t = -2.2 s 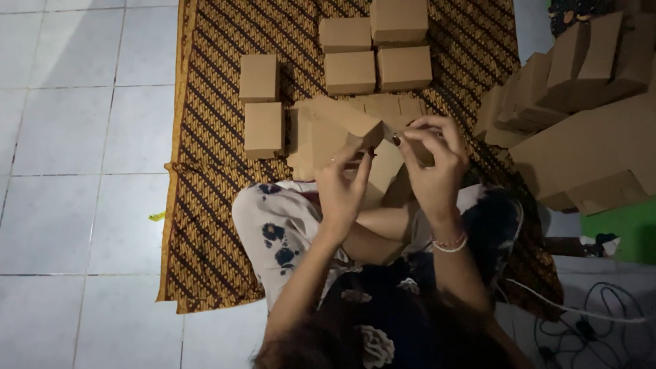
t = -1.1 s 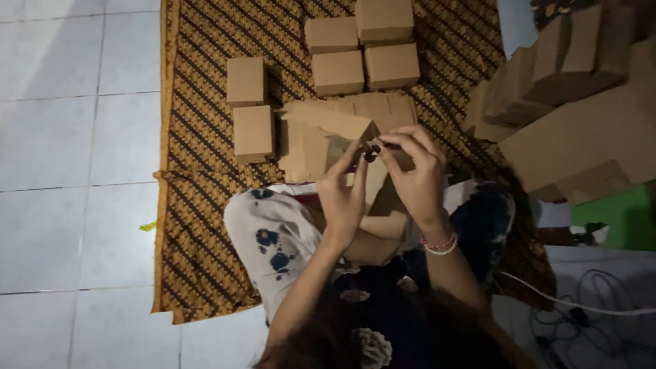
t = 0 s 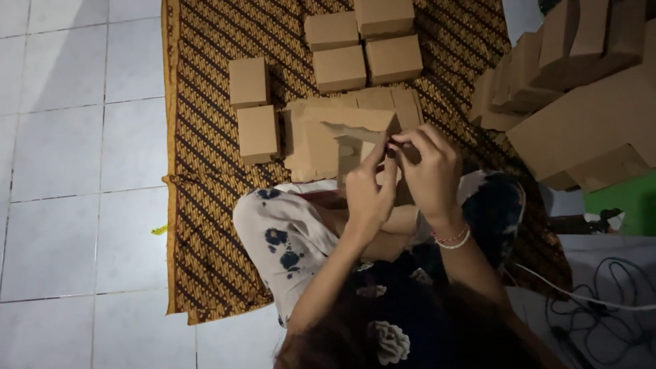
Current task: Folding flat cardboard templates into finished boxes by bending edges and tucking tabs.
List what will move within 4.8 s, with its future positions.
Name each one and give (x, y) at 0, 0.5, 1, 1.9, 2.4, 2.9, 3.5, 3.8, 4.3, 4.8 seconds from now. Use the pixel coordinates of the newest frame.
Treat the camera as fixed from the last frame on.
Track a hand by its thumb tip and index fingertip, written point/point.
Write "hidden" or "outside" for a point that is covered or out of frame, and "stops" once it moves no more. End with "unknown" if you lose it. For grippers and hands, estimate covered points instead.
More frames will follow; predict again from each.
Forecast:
brown cardboard box: (367, 152) (376, 145) (399, 139) (371, 159) (351, 164) (350, 164) (361, 152) (356, 152) (350, 168) (352, 168)
left hand: (390, 159)/(385, 134) (371, 152)/(366, 140) (349, 154)/(319, 133) (322, 163)/(316, 132) (316, 167)/(310, 136) (318, 169)/(311, 134) (368, 161)/(360, 161) (377, 162)/(380, 164) (371, 156)/(377, 163) (371, 161)/(376, 168)
right hand: (392, 143)/(394, 140) (432, 136)/(435, 133) (463, 142)/(466, 135) (419, 168)/(424, 126) (349, 182)/(360, 167) (362, 166)/(365, 163) (383, 148)/(386, 148) (388, 141)/(392, 140) (381, 148)/(388, 143) (382, 153)/(386, 145)

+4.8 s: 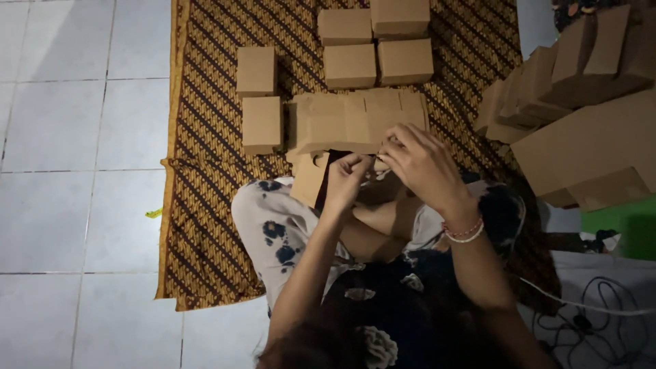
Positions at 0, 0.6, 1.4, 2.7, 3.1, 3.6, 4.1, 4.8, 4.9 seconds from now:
brown cardboard box: (351, 166) (349, 166) (352, 153) (357, 153) (357, 153) (347, 152) (344, 150) (347, 149) (348, 146)
left hand: (369, 160)/(374, 168) (368, 165)/(366, 153) (370, 154)/(364, 168) (321, 144)/(341, 147) (316, 148)/(331, 155) (344, 154)/(339, 147) (353, 157)/(341, 155) (344, 149)/(354, 162) (345, 145)/(357, 156)
right hand: (382, 153)/(387, 145) (377, 148)/(387, 147) (382, 167)/(383, 148) (413, 133)/(402, 134) (421, 134)/(411, 134) (381, 165)/(390, 141) (391, 144)/(375, 124) (402, 144)/(380, 144) (395, 146)/(377, 142)

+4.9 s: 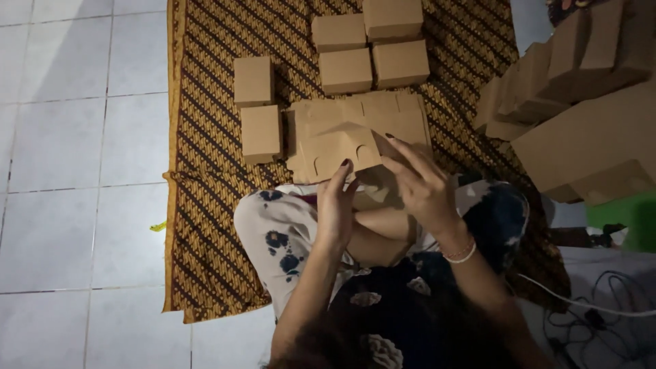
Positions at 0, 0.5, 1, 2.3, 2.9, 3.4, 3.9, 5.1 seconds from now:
brown cardboard box: (351, 162) (354, 168) (358, 174) (363, 171) (367, 168) (370, 169) (367, 169) (371, 161)
left hand: (348, 161)/(360, 171) (362, 165)/(366, 172) (384, 182)/(369, 168) (368, 171)/(369, 186) (374, 170)/(373, 169) (381, 174)/(378, 169) (374, 172)/(362, 157) (322, 156)/(335, 158)
right hand: (398, 161)/(379, 158) (377, 165)/(374, 156) (378, 157)/(375, 155) (385, 156)/(378, 155) (385, 163)/(386, 163) (388, 165)/(392, 167) (387, 165)/(390, 166) (414, 171)/(415, 145)

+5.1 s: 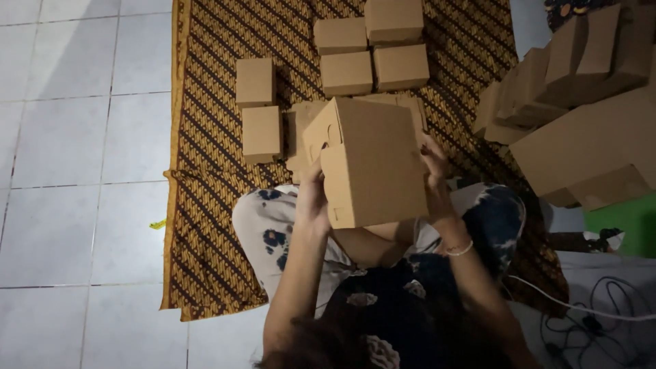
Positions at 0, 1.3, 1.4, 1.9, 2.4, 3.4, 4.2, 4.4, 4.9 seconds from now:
brown cardboard box: (371, 162) (407, 139) (406, 140) (390, 144) (389, 157) (362, 163) (348, 155) (356, 149) (368, 150)
left hand: (323, 157)/(336, 159) (303, 172)/(290, 149) (303, 174)/(288, 148) (323, 190)/(332, 177) (329, 188)/(332, 176) (310, 149)/(313, 147) (303, 157)/(309, 148) (309, 163)/(318, 147) (321, 156)/(310, 126)
right hand: (413, 172)/(414, 146) (457, 131)/(464, 120) (454, 129)/(461, 120) (428, 129)/(440, 124) (444, 128)/(437, 124) (409, 159)/(399, 135) (401, 179)/(379, 143) (385, 183)/(385, 145) (396, 185)/(396, 164)

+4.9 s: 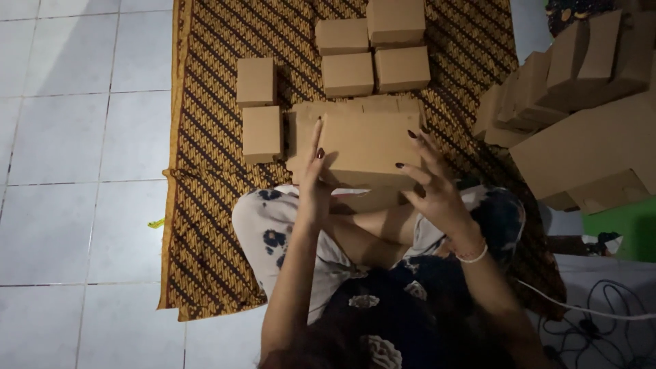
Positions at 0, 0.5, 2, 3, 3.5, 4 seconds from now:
brown cardboard box: (369, 149) (388, 151) (417, 71) (403, 58) stops
left hand: (322, 154)/(311, 124) (351, 166)/(330, 125) (310, 180)/(308, 161) (308, 170)/(318, 156) (305, 169)/(316, 155) (304, 178)/(316, 172)
right hand: (397, 184)/(398, 163) (457, 166)/(446, 125) (447, 77)/(451, 74) (429, 60)/(427, 65) (427, 79)/(428, 80) (405, 147)/(437, 134)

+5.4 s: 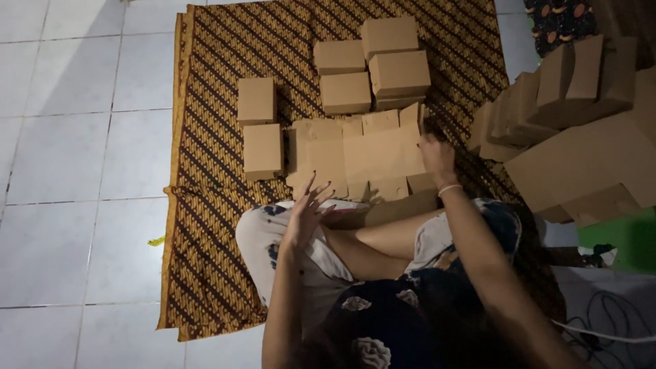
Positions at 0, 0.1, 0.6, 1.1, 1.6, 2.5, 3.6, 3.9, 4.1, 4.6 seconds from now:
flat cardboard box template: (361, 156) (358, 155) (358, 155) (364, 139) (388, 127) (377, 162) (392, 182) (369, 167) stops
left hand: (312, 194)/(314, 175) (313, 193)/(315, 174) (312, 192)/(314, 172) (312, 193)/(314, 173) (331, 191)/(322, 167) (339, 207)/(351, 184) (372, 192)/(365, 184) (376, 203)/(383, 183) (380, 198)/(387, 178) (381, 194)/(388, 173)
right hand: (421, 145)/(426, 144) (418, 142)/(426, 143) (408, 156)/(415, 143) (421, 141)/(423, 122) (434, 163)/(448, 136) (421, 175)/(423, 140) (431, 164)/(429, 167) (425, 166)/(427, 168) (416, 171)/(418, 170) (407, 176)/(412, 174)

